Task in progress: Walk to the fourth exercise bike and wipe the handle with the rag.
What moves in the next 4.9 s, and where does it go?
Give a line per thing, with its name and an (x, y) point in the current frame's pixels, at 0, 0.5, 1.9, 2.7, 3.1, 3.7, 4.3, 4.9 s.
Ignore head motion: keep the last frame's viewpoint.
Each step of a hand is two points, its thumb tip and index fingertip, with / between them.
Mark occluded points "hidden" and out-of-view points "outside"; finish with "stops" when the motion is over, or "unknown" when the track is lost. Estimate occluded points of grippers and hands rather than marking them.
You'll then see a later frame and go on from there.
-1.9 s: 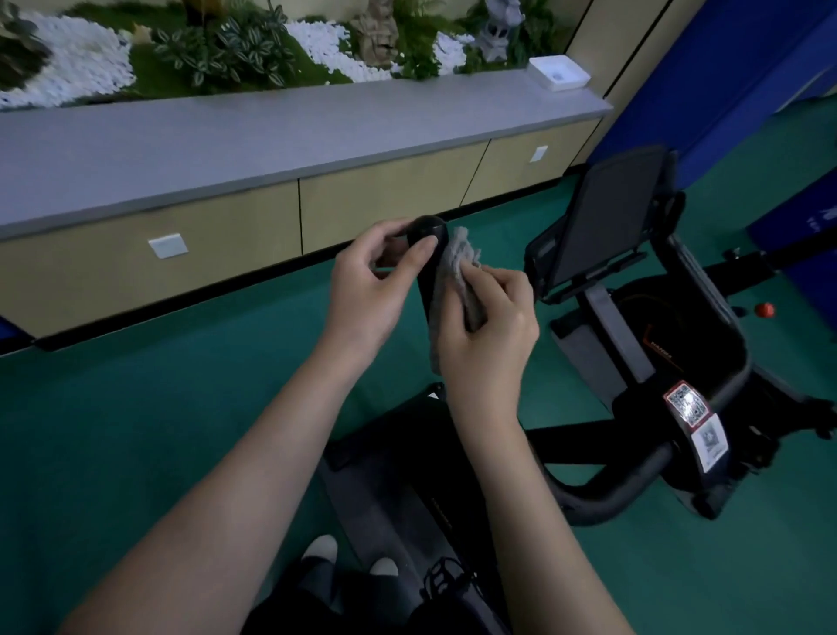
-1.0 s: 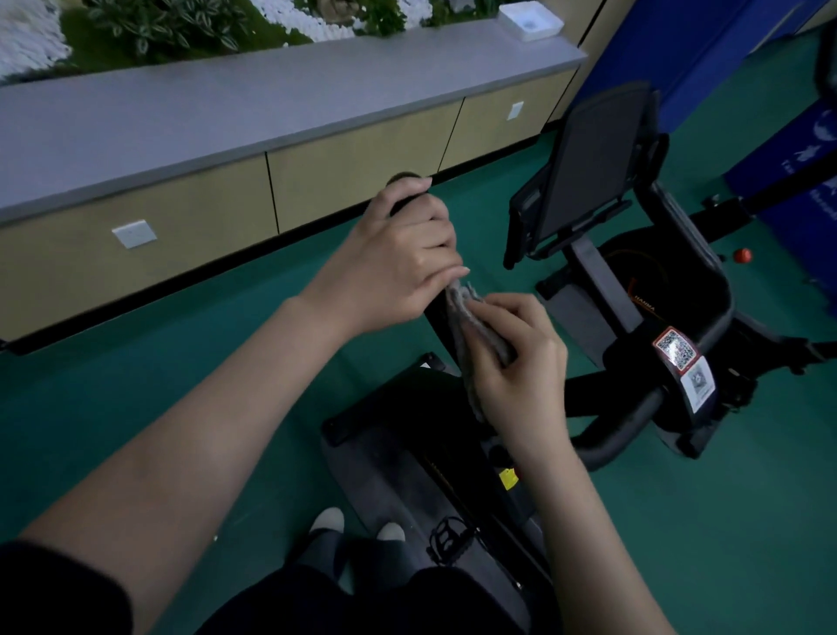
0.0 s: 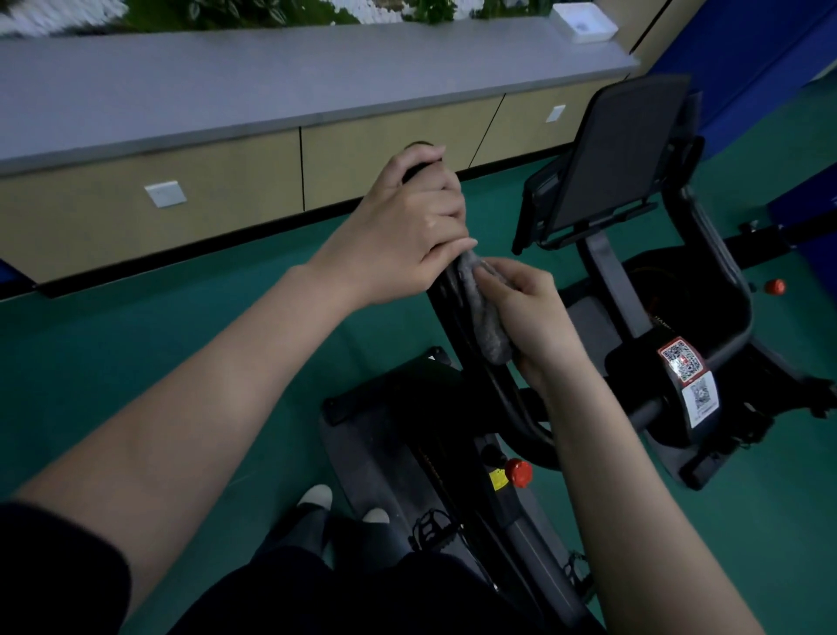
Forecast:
gray cleaning rag: (484, 312) (506, 343) (513, 372) (435, 332) (423, 330) (408, 328) (412, 349) (430, 409)
left hand: (471, 228)/(449, 234) (471, 228)/(447, 237) (472, 234)/(450, 237) (460, 234)/(448, 242) (455, 231)/(444, 239) (459, 235)/(446, 239) (462, 245)/(462, 241) (503, 358)/(502, 346)
right hand: (474, 270)/(457, 277) (471, 311)/(454, 326) (525, 383)/(525, 372) (428, 323)/(434, 340) unknown

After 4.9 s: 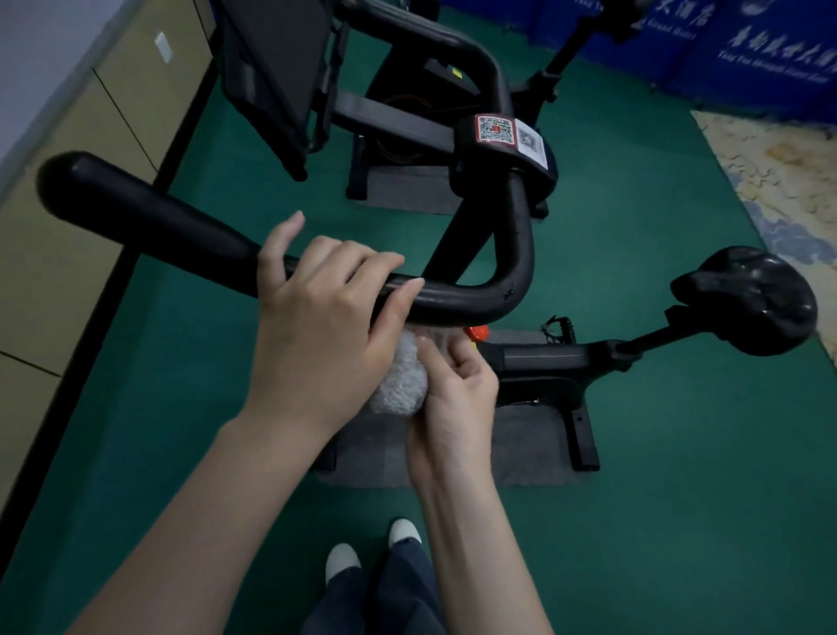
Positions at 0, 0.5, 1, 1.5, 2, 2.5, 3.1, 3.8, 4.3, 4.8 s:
gray cleaning rag: (403, 377) (497, 296) (514, 266) (466, 257) (479, 272) (500, 248) (536, 250) (539, 202) (500, 190) (471, 224)
left hand: (409, 273)/(391, 265) (407, 267)/(394, 265) (408, 266)/(394, 265) (404, 266)/(392, 268) (401, 265)/(389, 270) (411, 266)/(390, 267) (467, 270)/(449, 279) stops
right hand: (412, 339)/(415, 319) (503, 314)/(502, 281) (507, 259)/(510, 249) (448, 252)/(441, 248) (464, 260)/(450, 251) (518, 243)/(508, 229) (554, 256)/(557, 241) (543, 206)/(550, 201) (506, 198)/(494, 180) (471, 211)/(446, 216)

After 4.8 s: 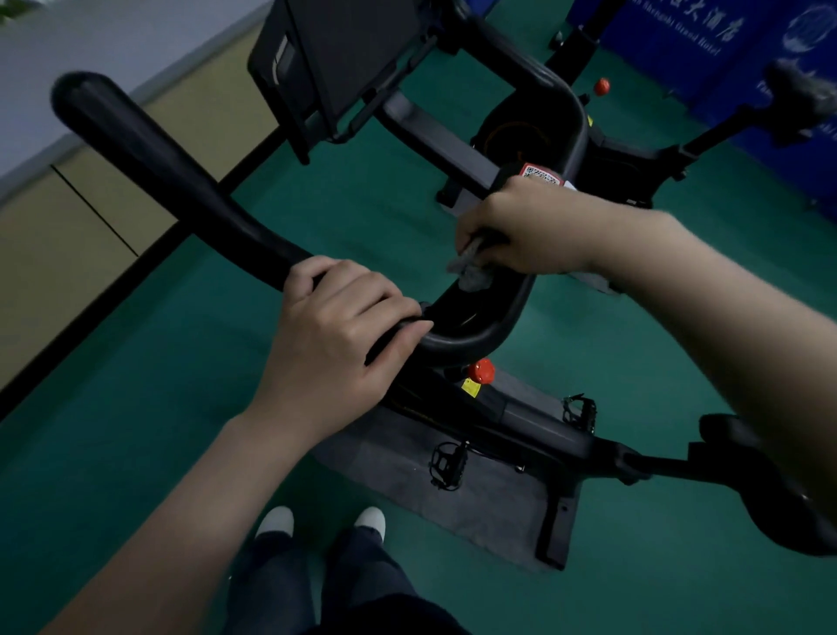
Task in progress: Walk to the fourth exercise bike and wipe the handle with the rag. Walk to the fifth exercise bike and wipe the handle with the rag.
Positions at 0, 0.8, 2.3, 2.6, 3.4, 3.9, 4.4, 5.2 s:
gray cleaning rag: (473, 266) (470, 263) (446, 397) (433, 415) (235, 406) (199, 465) outside hidden
left hand: (423, 306)/(410, 309) (424, 304)/(412, 306) (423, 302)/(410, 304) (418, 327)/(413, 299) (78, 416)/(97, 364) (40, 579)/(3, 531) outside unknown
right hand: (476, 254)/(454, 249) (478, 251)/(461, 250) (465, 369)/(464, 366) (446, 397)/(445, 388) (247, 384)/(231, 373) (198, 440)/(166, 444) outside unknown

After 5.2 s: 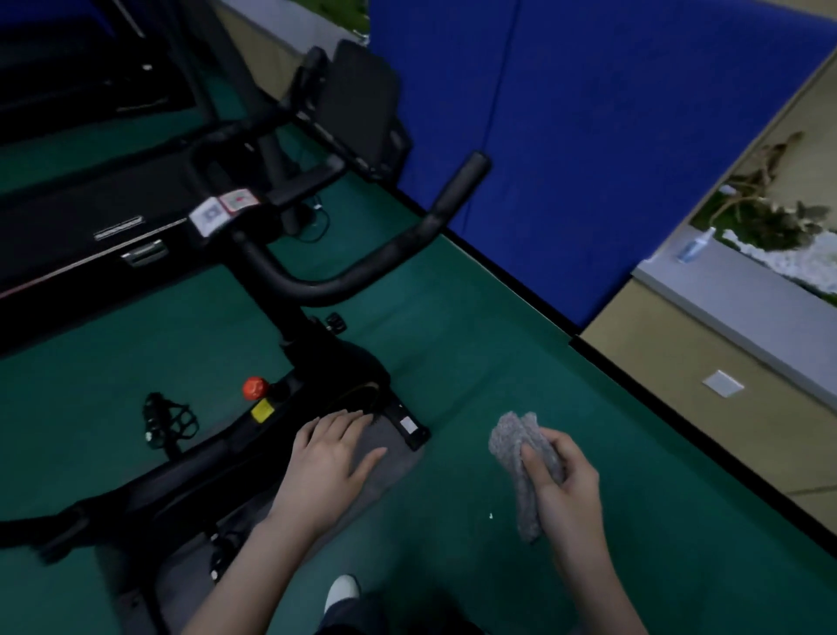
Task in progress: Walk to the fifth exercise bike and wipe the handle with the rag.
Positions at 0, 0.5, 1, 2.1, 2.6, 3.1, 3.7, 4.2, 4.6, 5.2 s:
gray cleaning rag: (521, 458) (360, 416) (285, 346) (240, 228) (244, 247) (255, 235) (286, 255) (281, 254) (254, 254) (248, 305)
left hand: (383, 442)/(373, 403) (232, 438)/(223, 405) (185, 379)/(181, 359) (213, 219)/(224, 196) (212, 215)/(228, 198) (213, 220)/(227, 199) (211, 220)/(230, 201) (215, 211)/(229, 201) (233, 229)/(250, 232) (226, 220)/(248, 220)
right hand: (522, 448)/(521, 440) (362, 407)/(354, 396) (287, 340)/(273, 326) (242, 247)/(240, 225) (250, 269)/(235, 249) (258, 218)/(248, 216) (262, 249)/(262, 262) (276, 241)/(275, 251) (252, 269)/(253, 244) (253, 305)/(249, 299)

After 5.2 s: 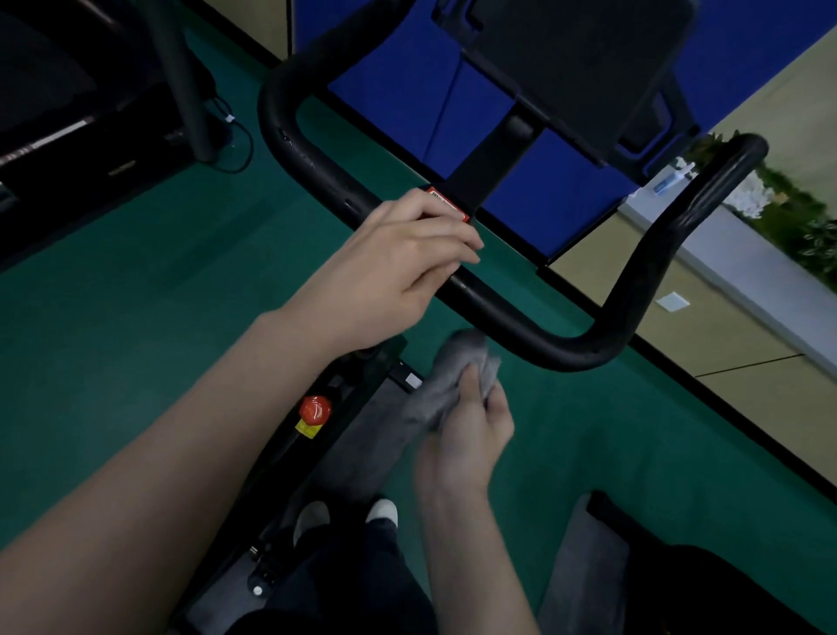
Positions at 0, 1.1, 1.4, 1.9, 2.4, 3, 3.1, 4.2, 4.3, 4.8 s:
gray cleaning rag: (455, 369) (496, 379) (575, 392) (586, 342) (572, 314) (599, 324) (598, 321) (555, 381) (556, 385) (609, 365)
left hand: (457, 261)/(478, 254) (536, 315)/(532, 285) (531, 318)/(519, 300) (526, 312)/(519, 300) (527, 311)/(519, 300) (526, 311)/(519, 299) (526, 311)/(519, 299) (567, 327)/(548, 322) (569, 328)/(550, 322) (597, 323)/(569, 313)
right hand: (463, 368)/(454, 361) (498, 362)/(502, 347) (590, 388)/(613, 376) (574, 365)/(578, 335) (584, 315)/(560, 309) (546, 324)/(552, 330) (558, 326)/(559, 332) (569, 359)/(567, 332) (569, 357)/(564, 329) (618, 361)/(624, 342)

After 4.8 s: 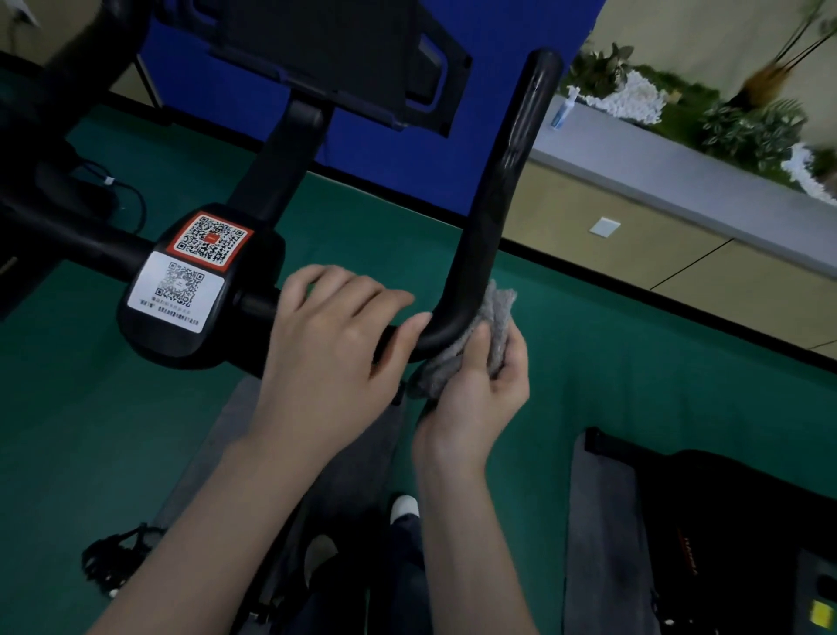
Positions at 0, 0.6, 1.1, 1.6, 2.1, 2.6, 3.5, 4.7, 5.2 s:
gray cleaning rag: (473, 335) (482, 226) (448, 246) (457, 234) (435, 244) (513, 212) (484, 265) (516, 165) (525, 191)
left hand: (416, 305)/(401, 298) (458, 295)/(442, 287) (465, 300)/(451, 286) (465, 298)/(451, 284) (469, 300)/(448, 292) (488, 278)/(462, 256) (493, 273)/(468, 249) (501, 236)/(478, 206) (504, 237)/(477, 204)
right hand: (478, 329)/(482, 306) (485, 245)/(467, 222) (438, 262)/(426, 271) (434, 268)/(433, 275) (440, 228)/(430, 238) (521, 225)/(525, 202) (486, 255)/(471, 234) (510, 170)/(512, 149) (530, 189)/(530, 181)

